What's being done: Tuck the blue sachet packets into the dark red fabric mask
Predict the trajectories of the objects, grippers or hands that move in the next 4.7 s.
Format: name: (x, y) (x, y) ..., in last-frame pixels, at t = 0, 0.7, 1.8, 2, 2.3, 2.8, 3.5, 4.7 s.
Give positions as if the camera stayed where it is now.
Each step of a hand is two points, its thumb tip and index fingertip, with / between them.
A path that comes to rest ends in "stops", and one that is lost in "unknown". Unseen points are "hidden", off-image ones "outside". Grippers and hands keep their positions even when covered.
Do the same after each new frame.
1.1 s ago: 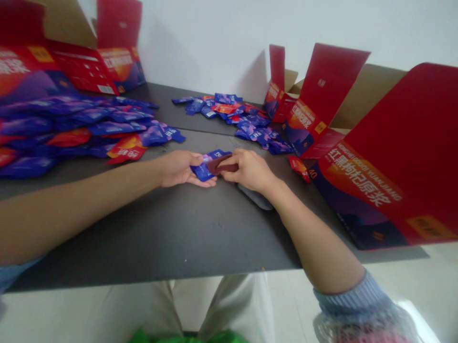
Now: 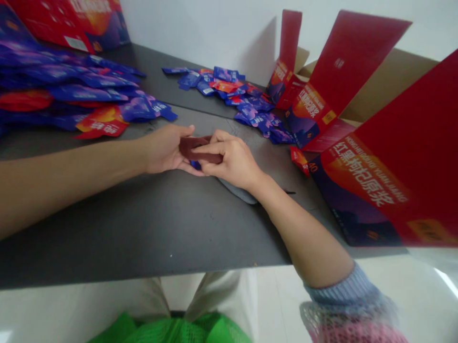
dark red fabric mask: (205, 152) (234, 141) (219, 146) (232, 140) (241, 136) (208, 150) (237, 136) (237, 148)
blue sachet packet: (196, 164) (206, 149) (201, 150) (209, 148) (212, 146) (199, 160) (211, 147) (210, 148)
left hand: (197, 131)/(213, 144) (201, 138)/(215, 148) (198, 156)/(217, 145) (199, 154)/(219, 144) (199, 157)/(217, 144) (197, 157)/(221, 142) (199, 158)/(217, 150) (204, 148)/(217, 148)
right hand: (204, 162)/(191, 153) (232, 144)/(231, 140) (218, 152)/(211, 144) (229, 146)/(227, 140) (237, 141)/(237, 137) (205, 157)/(194, 150) (235, 142)/(231, 136) (238, 153)/(229, 149)

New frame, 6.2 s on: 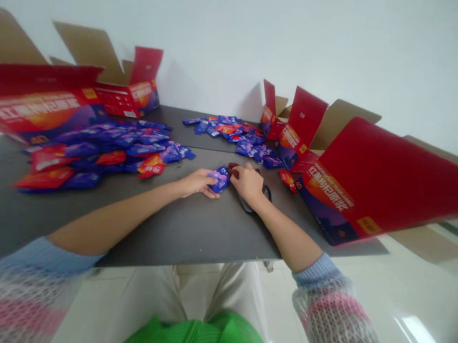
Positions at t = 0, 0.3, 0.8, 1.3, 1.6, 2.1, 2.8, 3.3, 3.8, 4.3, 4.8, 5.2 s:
dark red fabric mask: (236, 171) (235, 171) (239, 173) (245, 176) (242, 177) (234, 179) (216, 162) (214, 176) (218, 167) (225, 167) (217, 170) (230, 157)
blue sachet packet: (220, 179) (217, 178) (213, 168) (213, 171) (211, 171) (212, 174) (206, 179) (208, 179) (211, 180) (213, 178) (210, 180) (215, 177)
left hand: (221, 183)/(222, 181) (221, 181)/(220, 179) (214, 179)/(211, 179) (210, 173)/(209, 176) (209, 175)/(208, 175) (209, 176)/(208, 176) (211, 166)/(211, 173) (211, 169)/(216, 173) (211, 170)/(214, 173) (211, 172)/(217, 176) stops
right hand: (234, 174)/(233, 171) (232, 174)/(232, 172) (230, 178)/(228, 179) (230, 177)/(228, 162) (221, 177)/(230, 168) (227, 178)/(237, 172) (210, 163)/(216, 161) (210, 183)/(212, 168) (218, 173)/(214, 166) (223, 171)/(221, 164) (216, 175)/(210, 168) (224, 165)/(224, 151)

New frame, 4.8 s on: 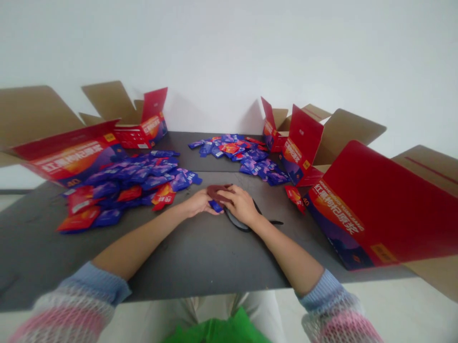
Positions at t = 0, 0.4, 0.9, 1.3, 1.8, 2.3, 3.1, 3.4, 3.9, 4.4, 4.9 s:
dark red fabric mask: (221, 195) (232, 184) (229, 189) (221, 195) (223, 194) (223, 196) (233, 188) (210, 212) (213, 204) (238, 183) (210, 204)
blue sachet packet: (216, 205) (220, 201) (218, 201) (214, 207) (216, 205) (216, 208) (220, 201) (227, 195) (226, 191) (221, 201) (224, 190)
left hand: (219, 197)/(224, 196) (218, 197)/(223, 198) (219, 196)/(223, 198) (220, 200)/(223, 198) (220, 197)/(224, 199) (221, 196)/(225, 194) (218, 197)/(222, 199) (219, 199)/(220, 199) (219, 199)/(219, 200) (215, 199)/(221, 200) (214, 198)/(215, 199)
right hand: (221, 200)/(215, 194) (227, 192)/(226, 178) (226, 195)/(225, 184) (220, 200)/(218, 190) (220, 201)/(219, 190) (221, 200)/(219, 192) (229, 191)/(230, 183) (209, 221)/(205, 211) (211, 212)/(209, 202) (234, 186)/(235, 179) (209, 211)/(207, 202)

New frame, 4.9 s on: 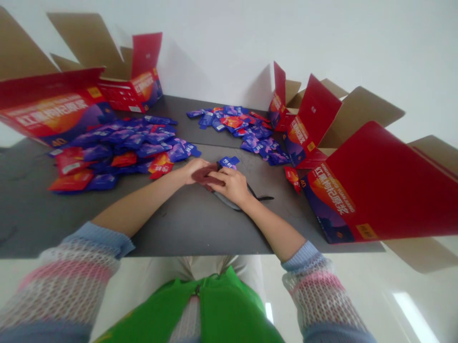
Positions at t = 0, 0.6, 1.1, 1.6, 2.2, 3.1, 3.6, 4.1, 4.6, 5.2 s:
dark red fabric mask: (210, 177) (240, 160) (211, 178) (242, 157) (239, 159) (216, 175) (236, 163) (205, 183) (212, 170) (232, 163)
blue sachet packet: (225, 165) (222, 177) (226, 163) (221, 172) (222, 172) (228, 166) (220, 174) (226, 171) (218, 165) (206, 157)
left hand: (214, 172)/(215, 172) (214, 173)/(220, 176) (218, 175)/(218, 174) (218, 169)/(220, 172) (219, 168)/(220, 173) (223, 175)/(224, 171) (220, 169)/(220, 174) (218, 162)/(221, 163) unknown
right hand: (208, 183)/(207, 175) (238, 163)/(241, 157) (210, 184)/(209, 176) (239, 160)/(240, 153) (236, 163)/(238, 158) (217, 181)/(217, 173) (235, 168)/(238, 162) (206, 196)/(204, 184) (217, 175)/(219, 166) (230, 167)/(231, 158)

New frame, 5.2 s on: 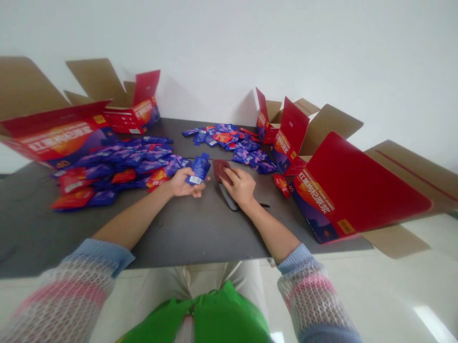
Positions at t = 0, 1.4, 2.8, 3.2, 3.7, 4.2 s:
dark red fabric mask: (224, 173) (200, 194) (201, 188) (213, 177) (218, 174) (201, 188)
blue sachet packet: (199, 170) (177, 215) (189, 193) (201, 188) (205, 183) (211, 172)
left hand: (195, 175)/(206, 183) (207, 167)/(217, 173) (202, 174)/(200, 171) (205, 180)/(207, 177) (204, 169)/(213, 170) (207, 181)/(207, 180)
right hand: (222, 177)/(223, 170) (202, 203)/(191, 197) (202, 196)/(198, 188) (212, 183)/(211, 177) (216, 179)/(217, 173) (204, 197)/(199, 191)

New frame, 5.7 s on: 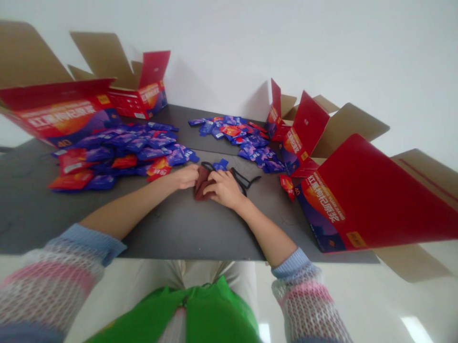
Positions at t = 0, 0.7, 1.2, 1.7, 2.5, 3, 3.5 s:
dark red fabric mask: (205, 183) (237, 170) (236, 171) (230, 171) (208, 186) (213, 177) (210, 172)
blue sachet packet: (220, 167) (186, 134) hidden hidden hidden hidden hidden
blue sachet packet: hidden hidden hidden hidden hidden (249, 160) (209, 149)
left hand: (204, 184)/(208, 178) (176, 154)/(177, 134) (138, 153)/(132, 145) (154, 155)/(150, 139) (262, 166)/(266, 157) (249, 168)/(252, 153) (205, 145)/(206, 154)
right hand: (207, 195)/(203, 194) (236, 172)/(232, 174) (238, 170)/(234, 170) (230, 175)/(226, 173) (202, 197)/(200, 187) (214, 182)/(213, 172) (222, 174)/(221, 167)

